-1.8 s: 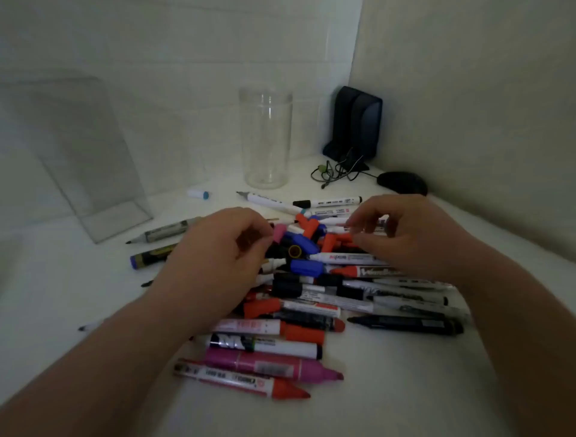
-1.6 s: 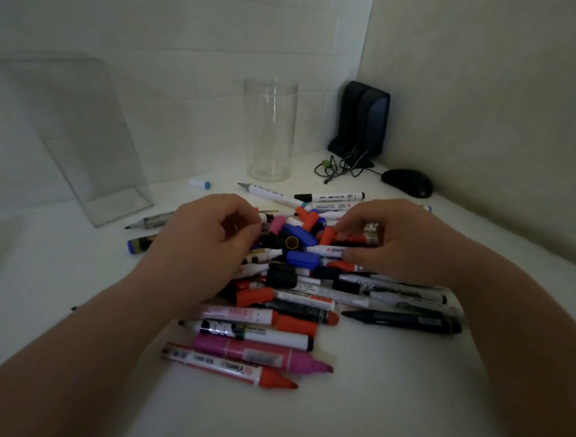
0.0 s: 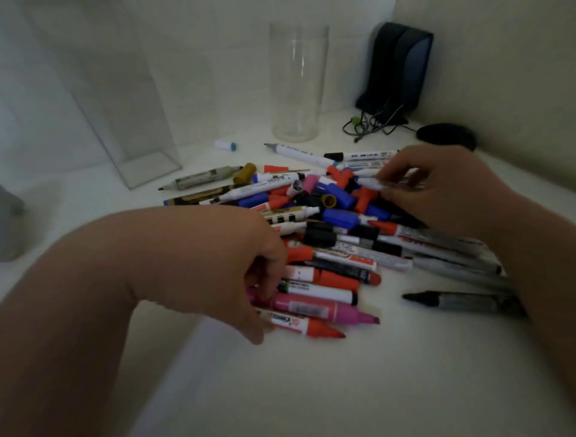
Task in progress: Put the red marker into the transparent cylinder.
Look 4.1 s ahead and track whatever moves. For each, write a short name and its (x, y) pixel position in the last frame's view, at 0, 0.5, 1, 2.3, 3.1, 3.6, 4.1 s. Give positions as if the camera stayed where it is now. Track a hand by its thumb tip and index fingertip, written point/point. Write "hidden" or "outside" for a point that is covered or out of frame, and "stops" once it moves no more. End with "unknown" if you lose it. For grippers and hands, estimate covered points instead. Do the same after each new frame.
red marker with red and white barrel: hidden hidden (276, 253) (256, 188) (285, 202) (290, 205) (297, 189)
small red marker cap: (364, 200) hidden hidden (349, 177) (341, 197) (340, 197) (324, 145)
white whiteboard marker: (394, 187) (390, 191) (403, 197) stops
right hand: (376, 189)/(378, 181) (383, 184)/(382, 175) (454, 319)/(477, 316) (349, 188)/(348, 176) (329, 211)/(322, 189) (322, 186)/(331, 210) (329, 189)/(322, 175)

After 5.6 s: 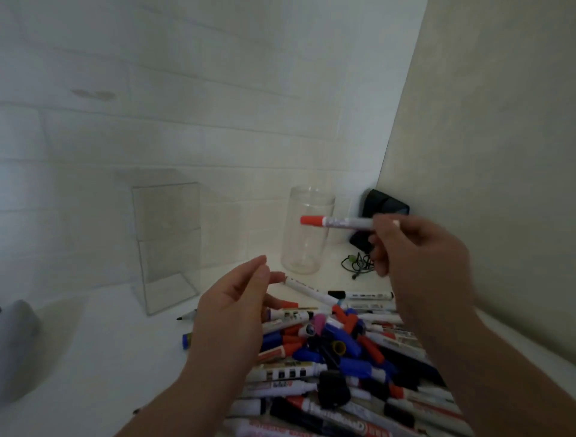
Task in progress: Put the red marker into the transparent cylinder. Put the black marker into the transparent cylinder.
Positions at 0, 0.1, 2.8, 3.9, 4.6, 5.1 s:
red marker with red and white barrel: (351, 223) (350, 193) (306, 250) stops
small red marker cap: (312, 221) (319, 196) (310, 270) stops
white marker with pink-red print: hidden hidden (296, 394) hidden outside outside
wide red marker cap: hidden hidden outside outside (358, 420) (366, 382)
left hand: (259, 264)/(270, 253) (265, 269)/(270, 250) (304, 387)/(300, 369) unknown
right hand: (383, 213)/(377, 220) (375, 180)/(371, 186) outside outside/(284, 425) outside/(354, 421) (359, 389)/(360, 359)

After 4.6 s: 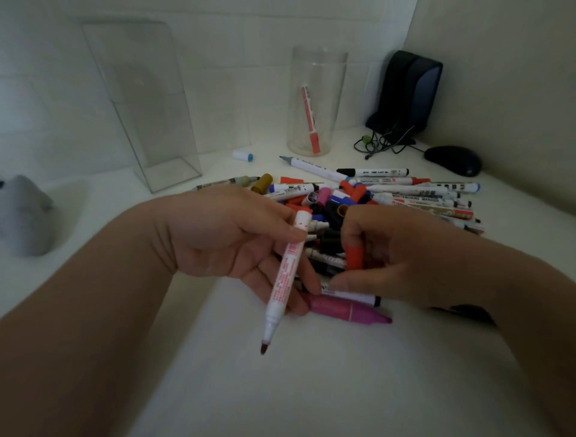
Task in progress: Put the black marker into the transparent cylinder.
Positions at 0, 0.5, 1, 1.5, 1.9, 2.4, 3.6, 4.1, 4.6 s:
white marker with pink-red print: (285, 278) (300, 281) (286, 187) (281, 165) (295, 169) (316, 181) (282, 236) (262, 246) (197, 291)
wide red marker cap: (355, 257) (369, 227) (361, 377) (316, 252) (320, 245) (379, 175) (349, 266) (334, 268) (326, 270)
left hand: (306, 231)/(294, 234) (312, 245)/(313, 243) (281, 162)/(290, 178) (269, 133)/(279, 144) (289, 136)/(294, 143) (307, 197)/(301, 184) (315, 243)/(303, 239) (285, 265)/(277, 251) (240, 306)/(247, 278)
right hand: (334, 288)/(350, 257) (358, 232)/(361, 208) (352, 357)/(321, 349) (307, 282)/(304, 259) (310, 261)/(319, 226) (354, 199)/(357, 173) (327, 278)/(338, 261) (321, 282)/(335, 268) (307, 317)/(324, 305)

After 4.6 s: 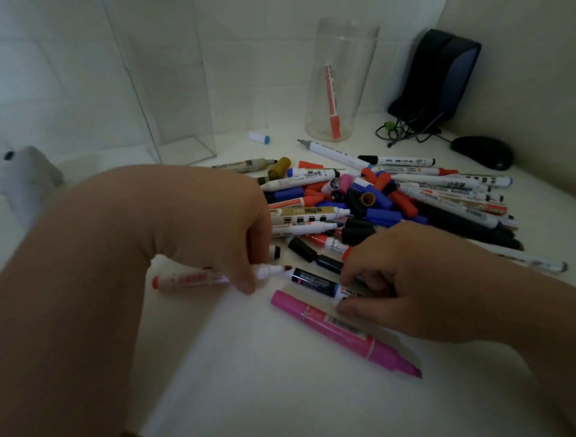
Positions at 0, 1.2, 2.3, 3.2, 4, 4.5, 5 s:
white marker with pink-red print: (216, 277) (229, 284) stops
black marker with red end: (335, 267) (369, 280) (414, 176) (409, 173) (400, 224) (410, 196) (410, 199)
black marker cap: (302, 250) (302, 252) (356, 168) (341, 148) (365, 164) (300, 114) (356, 162)
pink highlighter: (345, 332) (345, 310) (349, 315) stops
left hand: (259, 295)/(267, 265) (304, 249)/(319, 241) (341, 169)/(359, 167) (365, 163)/(373, 153) (392, 169)/(388, 190) (316, 118)/(330, 126) (373, 180)/(375, 158)
right hand: (332, 311)/(349, 298) (363, 353)/(363, 278) (489, 175)/(448, 174) (440, 171)/(420, 166) (397, 198)/(381, 228) (394, 186)/(389, 191) (405, 188)/(381, 188)

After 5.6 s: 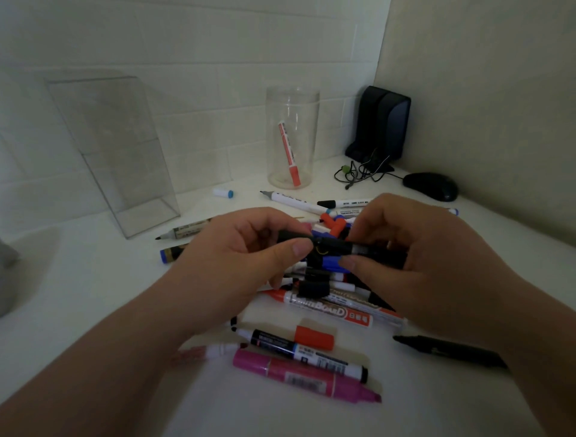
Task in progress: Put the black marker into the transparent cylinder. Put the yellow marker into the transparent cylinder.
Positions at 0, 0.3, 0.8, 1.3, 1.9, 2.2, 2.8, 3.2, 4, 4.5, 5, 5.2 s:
black marker with red end: (364, 250) (363, 257) (367, 218) (354, 220) (196, 216) (128, 255) (77, 283) hidden hidden hidden hidden hidden
black marker cap: (295, 239) (300, 241) (291, 228) (282, 230) (146, 152) (120, 172) (115, 248) hidden hidden hidden hidden hidden
yellow marker with grey barrel: (193, 229) (193, 229) (193, 229) (193, 229) (193, 229) (193, 229) (193, 229) (193, 229) (163, 219) (8, 106) (23, 123) (25, 130)
left hand: (306, 249)/(315, 240) (309, 253)/(318, 239) (302, 243)/(308, 222) (304, 241)/(310, 220) (186, 139)/(210, 160) (152, 174)/(160, 192) (135, 252)/(121, 238) (152, 189)/(157, 191) (186, 222)/(198, 203) (157, 160)/(128, 119) (176, 161)/(188, 140) (179, 168)/(195, 143)
right hand: (343, 264)/(353, 243) (349, 268)/(336, 245) (374, 252)/(355, 198) (365, 211)/(370, 224) (331, 240)/(320, 237) (301, 303)/(304, 297) (316, 314)/(307, 299) (307, 304)/(303, 297) (295, 250)/(293, 257) (230, 211)/(220, 207) (242, 214)/(242, 212) (230, 216)/(231, 208)

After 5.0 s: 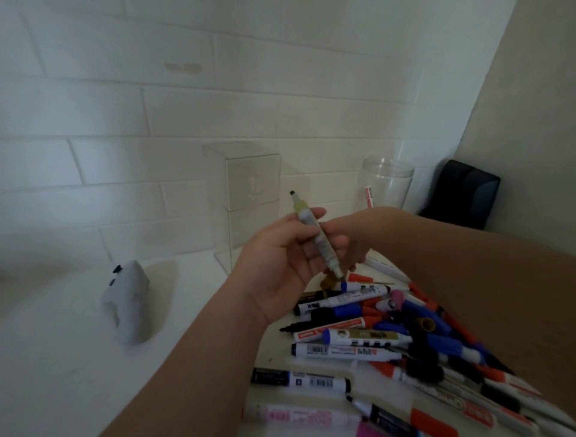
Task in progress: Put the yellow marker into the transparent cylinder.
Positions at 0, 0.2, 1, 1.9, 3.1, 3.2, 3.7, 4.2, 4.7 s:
yellow marker with grey barrel: (317, 234) (313, 238) (392, 290) (418, 292) (429, 331) (433, 337) (420, 303) (298, 247) (301, 230)
mustard yellow marker cap: (330, 279) (344, 281) (461, 295) (468, 289) (458, 335) (460, 343) (436, 310) (251, 235) (256, 230)
left hand: (316, 230)/(327, 213) (317, 237)/(335, 218) (389, 284)/(380, 303) (412, 289)/(423, 304) (427, 327)/(428, 323) (430, 328)/(428, 323) (444, 322)/(422, 312) (236, 209)/(264, 243) (265, 217)/(297, 224)
right hand: (334, 272)/(333, 270) (325, 273)/(326, 265) (463, 304)/(443, 284) (481, 321)/(478, 274) (441, 361)/(425, 312) (447, 363)/(419, 333) (441, 345)/(431, 304) (415, 259)/(418, 263) (375, 281)/(366, 270)

